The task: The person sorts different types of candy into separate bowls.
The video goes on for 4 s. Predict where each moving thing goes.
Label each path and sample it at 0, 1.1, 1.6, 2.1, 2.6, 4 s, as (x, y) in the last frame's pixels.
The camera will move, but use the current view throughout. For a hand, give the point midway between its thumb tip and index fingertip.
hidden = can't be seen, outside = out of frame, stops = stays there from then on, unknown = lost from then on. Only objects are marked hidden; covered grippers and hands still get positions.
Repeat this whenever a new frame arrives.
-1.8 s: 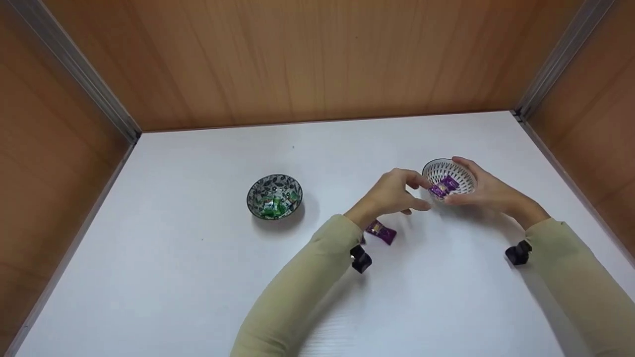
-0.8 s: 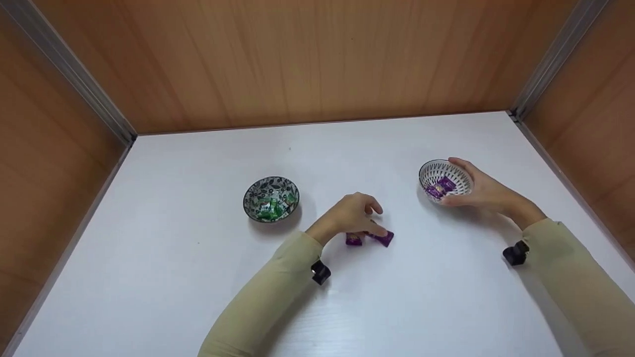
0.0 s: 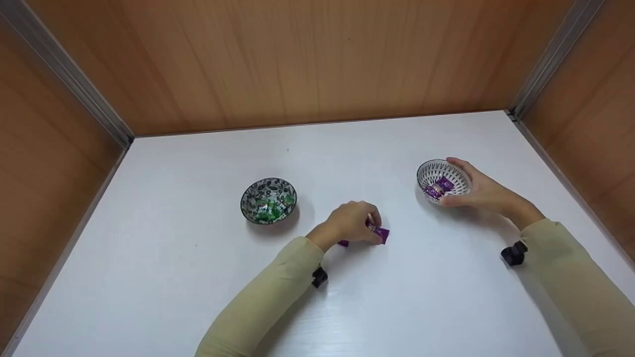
purple wrapped candy: (377, 232) (378, 233) (382, 221) (387, 206) (401, 199) (426, 182)
left hand: (376, 235) (376, 237) (380, 225) (389, 209) (403, 200) (417, 175)

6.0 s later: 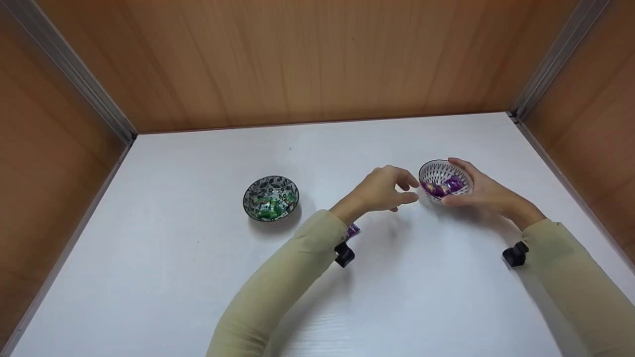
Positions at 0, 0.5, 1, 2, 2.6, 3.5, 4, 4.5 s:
purple wrapped candy: (351, 231) (351, 231) (346, 226) (349, 224) (361, 222) (395, 204) (412, 180) (428, 165)
left hand: (413, 193) (358, 213) (346, 230) (346, 232) (358, 229) (390, 202) (404, 180) (420, 165)

